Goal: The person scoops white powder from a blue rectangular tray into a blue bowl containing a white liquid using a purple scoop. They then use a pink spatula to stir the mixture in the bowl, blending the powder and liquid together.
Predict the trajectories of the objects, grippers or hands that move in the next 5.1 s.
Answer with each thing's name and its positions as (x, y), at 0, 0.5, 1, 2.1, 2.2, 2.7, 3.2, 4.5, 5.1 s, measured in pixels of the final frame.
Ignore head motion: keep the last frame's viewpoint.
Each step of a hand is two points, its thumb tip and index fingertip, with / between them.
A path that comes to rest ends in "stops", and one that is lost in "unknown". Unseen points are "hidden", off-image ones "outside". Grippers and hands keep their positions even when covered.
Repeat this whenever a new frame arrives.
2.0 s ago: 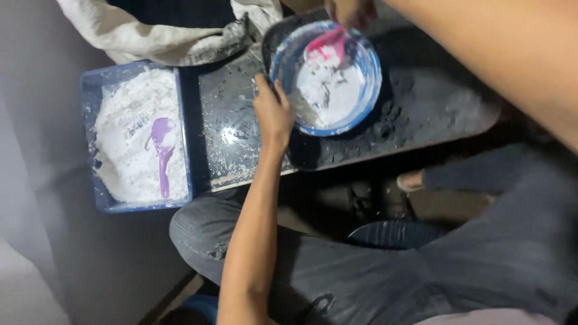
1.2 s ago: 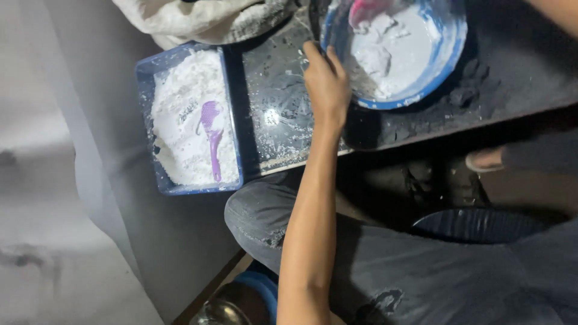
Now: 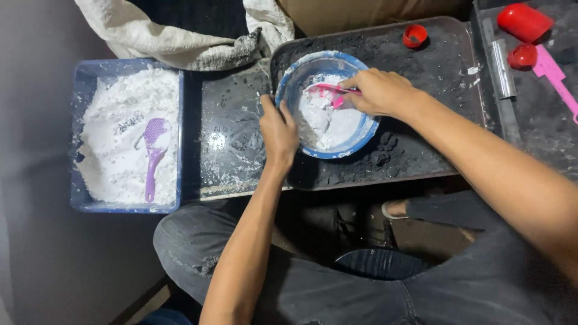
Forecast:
pink spatula: (338, 90) (337, 99) (333, 103) (326, 113) (330, 119) (350, 59) (358, 74) (361, 64) (355, 55)
left hand: (283, 105)/(280, 102) (286, 105)/(281, 102) (286, 106)/(282, 103) (287, 104)/(281, 101) (287, 104)/(281, 102) (280, 94)/(281, 95) (292, 98)/(289, 97) (283, 94)/(281, 92) (283, 94)/(279, 92)
right hand: (348, 103)/(343, 99) (350, 112)/(341, 107) (346, 112)/(337, 110) (333, 124)/(329, 120) (333, 128)/(332, 123) (372, 62)/(355, 49) (377, 83)/(366, 75) (379, 75)/(364, 51) (378, 68)/(361, 43)

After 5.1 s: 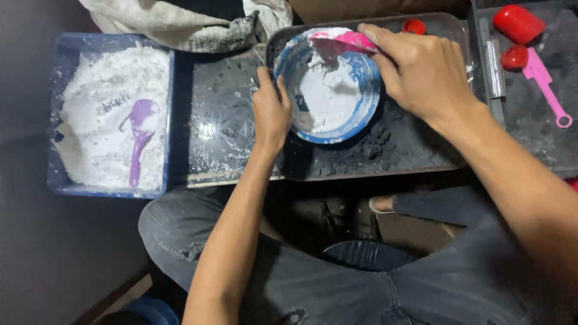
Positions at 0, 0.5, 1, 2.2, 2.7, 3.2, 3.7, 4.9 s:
pink spatula: (356, 42) (358, 32) (365, 26) (370, 13) (375, 6) (361, 56) (357, 72) (353, 109)
right hand: (379, 56)/(363, 29) (378, 45)/(364, 14) (381, 34)/(370, 5) (393, 32)/outside (397, 25)/(401, 9) (378, 56)/(375, 49) (384, 77)/(381, 77) (360, 113)/(356, 106)

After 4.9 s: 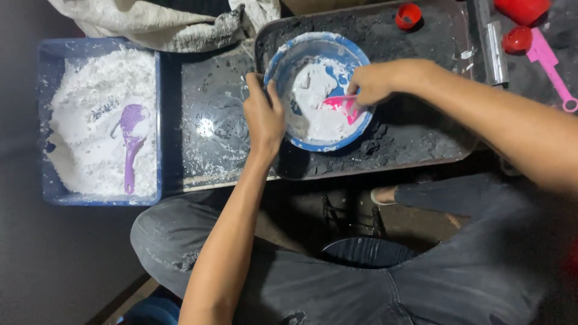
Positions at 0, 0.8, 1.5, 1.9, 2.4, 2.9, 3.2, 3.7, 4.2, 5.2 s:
pink spatula: (347, 103) (343, 112) (329, 110) (331, 111) (333, 113) (315, 118) (326, 92) (348, 32) (345, 47) (347, 33)
left hand: (269, 84)/(268, 83) (270, 86)/(267, 83) (272, 88)/(268, 85) (270, 88)/(266, 85) (268, 87)/(266, 85) (262, 93)/(255, 89) (263, 88)/(258, 85) stops
right hand: (354, 107)/(350, 99) (347, 120)/(357, 122) (342, 113)/(348, 114) (336, 117)/(347, 116) (342, 120)/(352, 123) (318, 119)/(328, 126) (328, 98)/(336, 102) (372, 38)/(381, 31) (361, 54)/(369, 24) (369, 43)/(364, 12)

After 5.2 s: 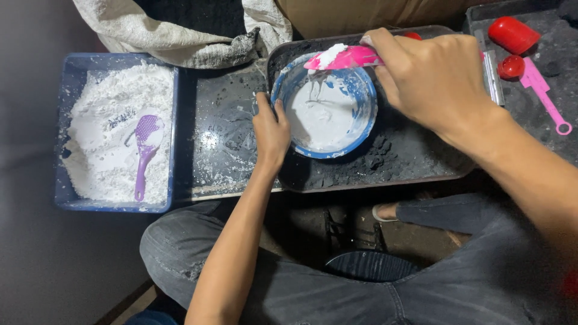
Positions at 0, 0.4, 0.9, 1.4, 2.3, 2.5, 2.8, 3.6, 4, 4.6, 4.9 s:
pink spatula: (361, 57) (367, 53) (368, 49) (338, 73) (334, 80) (331, 81) (322, 84) (315, 101) (316, 111) (317, 124) (320, 127)
right hand: (380, 66)/(377, 39) (390, 63)/(386, 36) (388, 55)/(389, 43) (354, 84)/(353, 76) (342, 91)/(338, 92) (337, 91)/(337, 94) (328, 94)/(328, 94) (325, 108)/(317, 106) (327, 116)/(317, 114) (330, 126)/(321, 125) (334, 129)/(326, 127)

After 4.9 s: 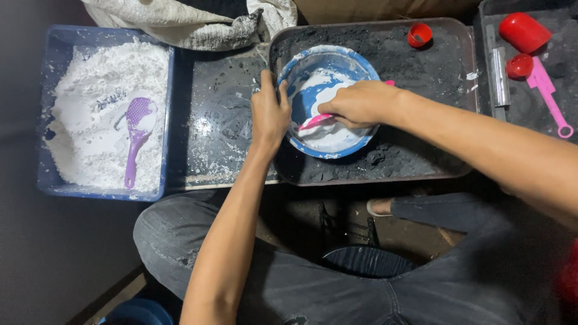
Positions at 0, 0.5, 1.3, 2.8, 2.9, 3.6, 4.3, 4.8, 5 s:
pink spatula: (322, 118) (337, 126) (369, 83) (383, 51) (383, 51) (386, 51) (383, 53) (372, 52) (367, 52)
round blue bowl: (329, 102) (333, 104) (328, 90) stops
left hand: (287, 85)/(281, 83) (291, 81)/(286, 80) (282, 76)/(280, 76) stops
right hand: (338, 121)/(329, 119) (355, 127)/(344, 125) (383, 80)/(390, 77) (406, 50)/(413, 42) (407, 49)/(413, 41) (408, 50)/(414, 40) (407, 50)/(407, 38) unknown

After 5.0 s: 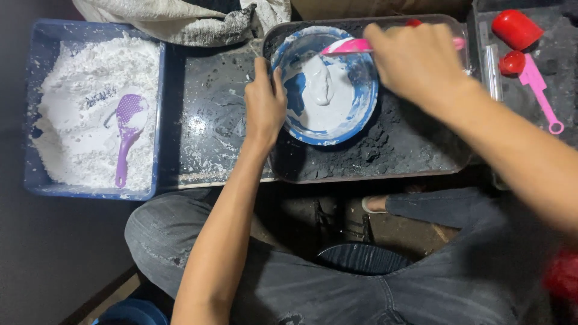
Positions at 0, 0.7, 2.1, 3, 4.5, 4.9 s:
pink spatula: (361, 46) (344, 60) (345, 113) (343, 104) (372, 49) (379, 43)
right hand: (384, 45)/(384, 46) (361, 63)/(355, 43) (352, 124)/(357, 125) (340, 100)/(343, 94) (391, 54)/(408, 43) (395, 49)/(416, 37)

